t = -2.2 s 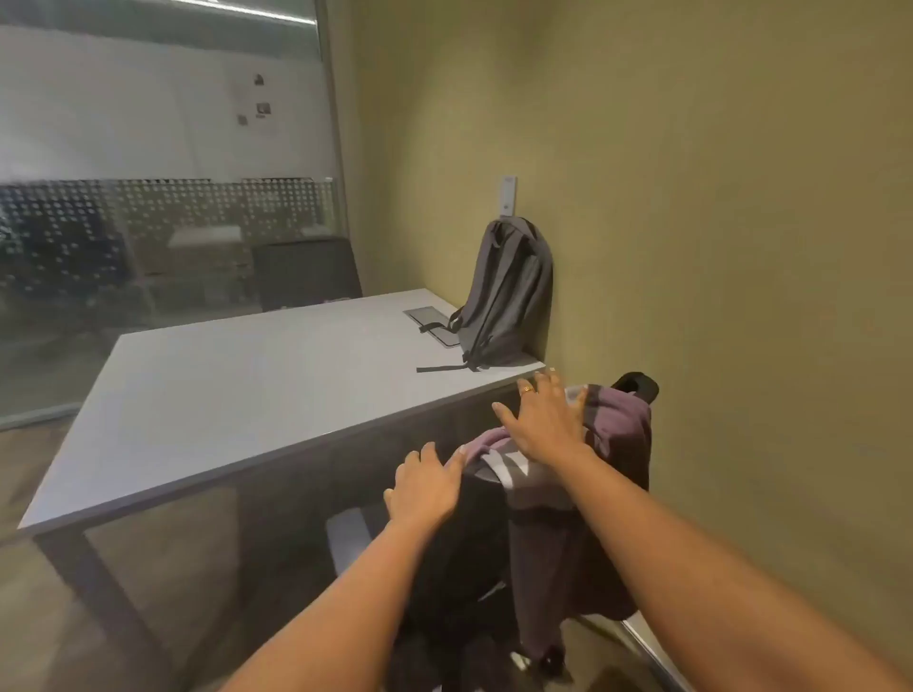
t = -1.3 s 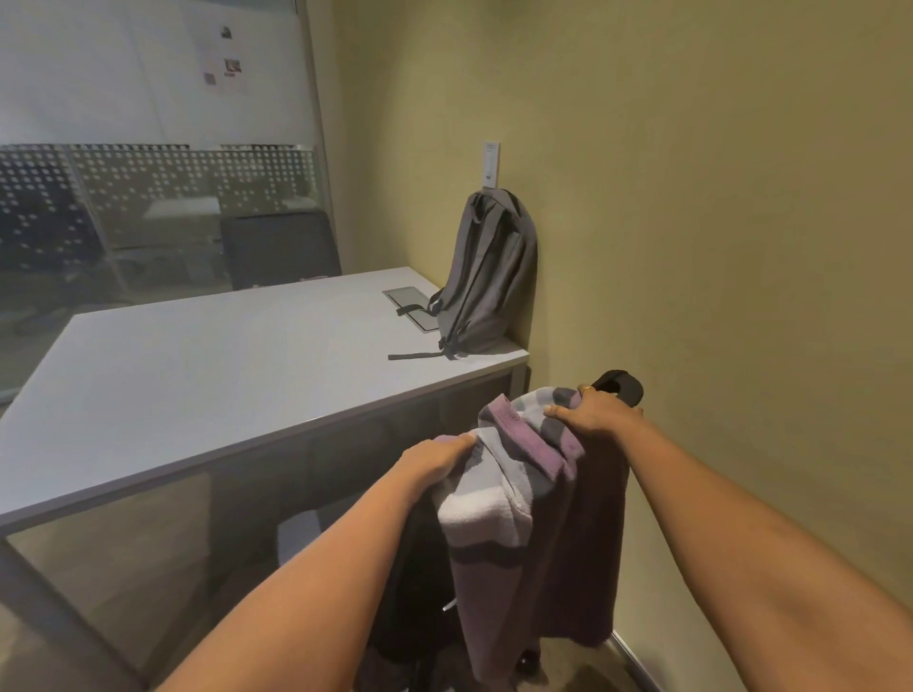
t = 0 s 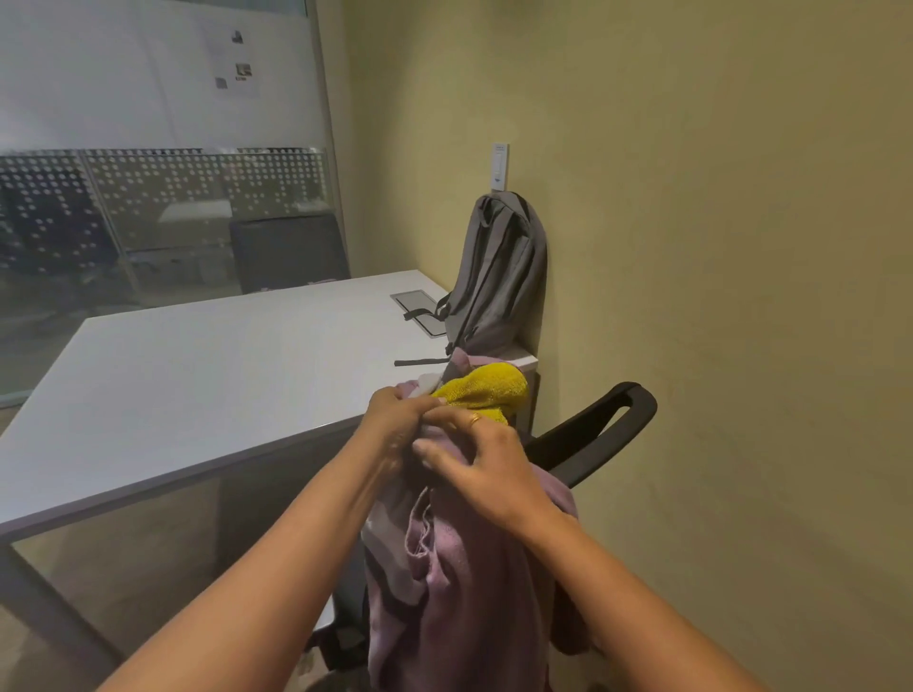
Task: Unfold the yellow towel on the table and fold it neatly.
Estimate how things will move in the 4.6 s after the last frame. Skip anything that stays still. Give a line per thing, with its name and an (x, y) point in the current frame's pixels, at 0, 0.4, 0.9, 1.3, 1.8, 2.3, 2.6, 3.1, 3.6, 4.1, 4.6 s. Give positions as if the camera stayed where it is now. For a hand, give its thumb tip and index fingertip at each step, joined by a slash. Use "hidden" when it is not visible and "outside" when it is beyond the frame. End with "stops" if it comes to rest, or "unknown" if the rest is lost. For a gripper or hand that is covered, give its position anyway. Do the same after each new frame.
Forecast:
purple striped sweater: (464, 556) (426, 544) (172, 522) outside outside (101, 320) (170, 362) (194, 386) (199, 382) (196, 355) (196, 348)
yellow towel: (485, 388) (457, 375) (194, 333) (141, 344) (99, 352) (202, 302) (215, 306) (232, 312) stops
left hand: (445, 408)/(428, 403) (377, 351)/(394, 359) (77, 364)/(59, 327) outside outside (64, 228)/(63, 232) (133, 306)/(128, 305) (174, 409)/(185, 383) (176, 382)/(181, 381) (182, 363)/(182, 348) (180, 353)/(181, 356)
right hand: (412, 440)/(418, 410) (379, 414)/(409, 386) (206, 373)/(182, 352) outside (51, 279)/(46, 272) (173, 245)/(164, 236) (212, 325)/(220, 314) (209, 401)/(212, 373) (224, 363)/(224, 366) (214, 366)/(225, 355) (234, 337)/(236, 340)

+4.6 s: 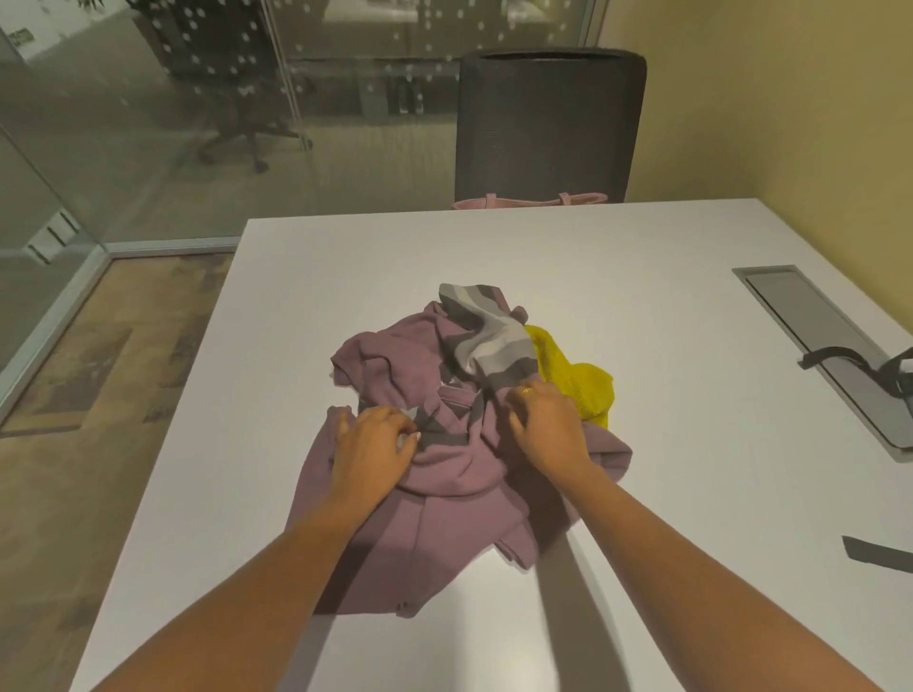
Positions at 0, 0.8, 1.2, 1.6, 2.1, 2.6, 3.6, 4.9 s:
purple striped sweater: (454, 445) (456, 438) (460, 439) (455, 445) (453, 459) (554, 416) (667, 387) (645, 377)
yellow towel: (575, 380) (562, 369) (610, 339) (563, 313) (398, 325) (394, 306) (430, 367) (423, 394)
left hand: (414, 427)/(411, 421) (462, 452)/(447, 396) (454, 451)/(446, 395) (470, 328)/(489, 338) (356, 307)/(339, 294) (334, 309)/(343, 309) (480, 440)/(462, 403) (450, 358)/(444, 343)
right hand: (514, 403)/(512, 400) (525, 403)/(551, 372) (624, 324)/(625, 313) (496, 345)/(482, 316) (459, 473)/(460, 456) (563, 415)/(566, 389) (594, 403)/(592, 378) (457, 356)/(456, 346)

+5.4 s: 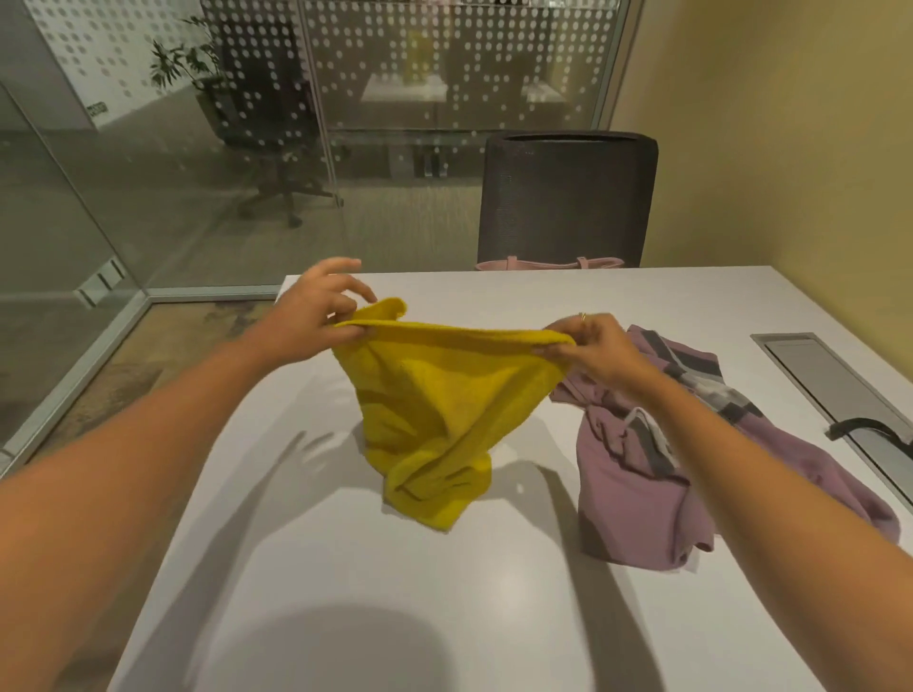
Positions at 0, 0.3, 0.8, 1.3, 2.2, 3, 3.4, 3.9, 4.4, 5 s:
yellow towel: (439, 407) (438, 386) (415, 268) (425, 407) (416, 465) (419, 430) (420, 431) (446, 483) (445, 485) (445, 477)
left hand: (370, 340)/(351, 346) (313, 351)/(300, 343) (241, 166)/(253, 149) (292, 477)/(301, 476) (285, 526)/(280, 510) (311, 390)/(303, 389) (391, 430)/(382, 413) (380, 438)/(386, 432) (340, 437)/(345, 433) (343, 422)/(343, 424)
right hand: (537, 348)/(535, 344) (542, 267)/(535, 256) (587, 173)/(577, 160) (552, 454)/(542, 448) (540, 454)/(560, 460) (510, 359)/(513, 359) (461, 405)/(469, 397) (514, 428)/(517, 429) (540, 420)/(546, 419) (541, 398)/(545, 403)

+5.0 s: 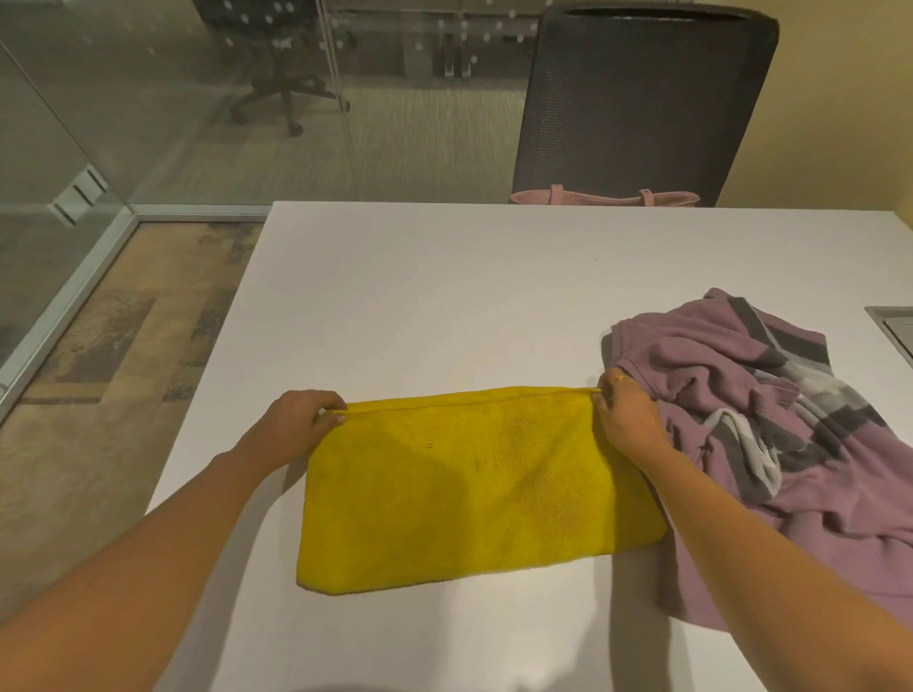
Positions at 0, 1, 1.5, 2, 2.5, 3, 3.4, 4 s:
yellow towel: (471, 485) (448, 413) (448, 330) (449, 397) (450, 442) (446, 447) (391, 432) (368, 458)
left hand: (343, 410)/(344, 409) (298, 328)/(295, 331) (271, 275)/(267, 269) (278, 444)/(279, 438) (320, 483)/(307, 503) (477, 538)/(467, 490) (356, 368)/(360, 387) (311, 471)/(289, 449)
right hand: (597, 388)/(602, 394) (599, 355)/(603, 350) (628, 267)/(628, 257) (621, 437)/(610, 429) (587, 467)/(600, 466) (596, 429)/(610, 412) (350, 465)/(342, 440) (407, 509)/(404, 492)

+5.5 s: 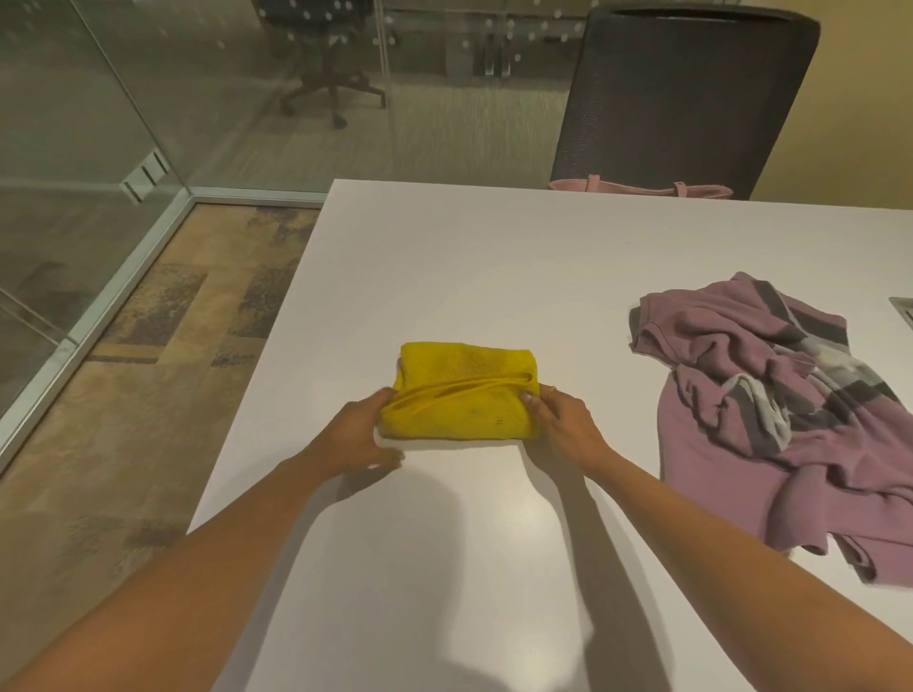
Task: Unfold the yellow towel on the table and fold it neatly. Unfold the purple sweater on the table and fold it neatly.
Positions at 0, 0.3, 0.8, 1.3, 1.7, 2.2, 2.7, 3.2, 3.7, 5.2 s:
purple striped sweater: (778, 417) (778, 417) (778, 417) (778, 417) (778, 417) (778, 417) (778, 417) (778, 417) (831, 448) (758, 504)
yellow towel: (462, 392) (469, 407) (468, 414) (466, 410) (472, 417) (445, 412) (372, 377) (349, 378) stops
left hand: (412, 456)/(409, 406) (421, 386)/(413, 398) (405, 397)/(395, 397) (461, 441)/(455, 428) (463, 443)/(445, 419) (407, 407)/(414, 390) (377, 429)/(379, 404) (356, 409)/(361, 372) (399, 458)/(392, 421) (556, 469)/(536, 453)
right hand: (521, 391)/(518, 408) (536, 382)/(531, 396) (537, 384)/(550, 393) (479, 409)/(481, 407) (501, 411)/(500, 380) (474, 411)/(501, 399) (399, 425)/(406, 406) (443, 436)/(443, 430) (663, 470)/(681, 448) (581, 549)/(569, 521)

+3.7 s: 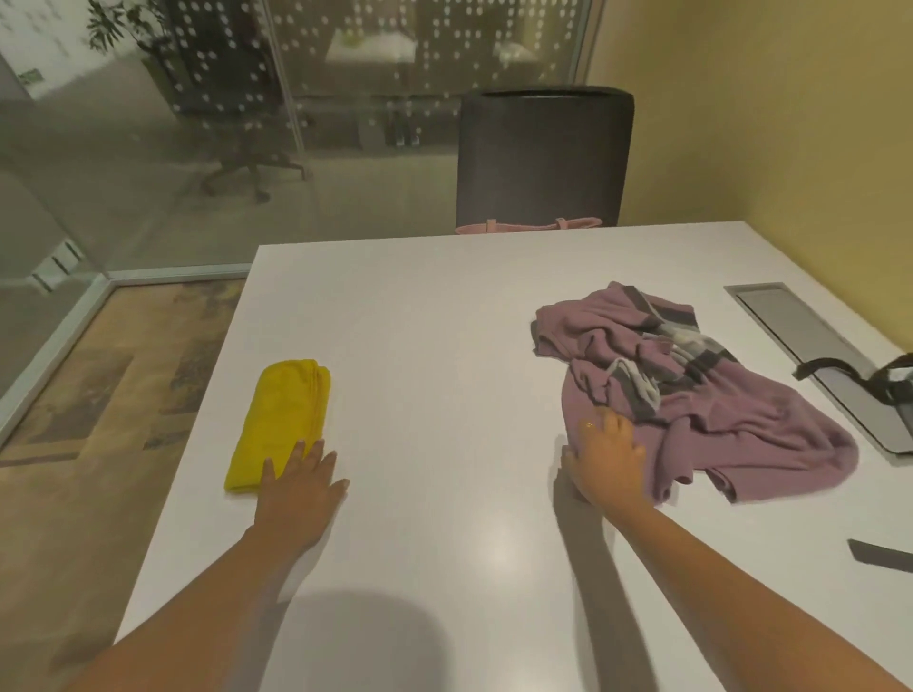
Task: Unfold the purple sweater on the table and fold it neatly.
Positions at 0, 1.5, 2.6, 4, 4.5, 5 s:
purple striped sweater: (678, 397) (629, 447) (542, 469) (530, 476) (545, 474) (547, 471)
left hand: (343, 476)/(333, 446) (482, 459)/(466, 451) (552, 404)/(545, 370) (350, 408)/(362, 416) (504, 355)/(498, 336) (508, 376)/(478, 371)
right hand: (567, 442)/(580, 422) (502, 512)/(493, 495) (598, 449)/(607, 461) (607, 441)/(617, 423) (638, 372)/(637, 374) (635, 387)/(649, 366)

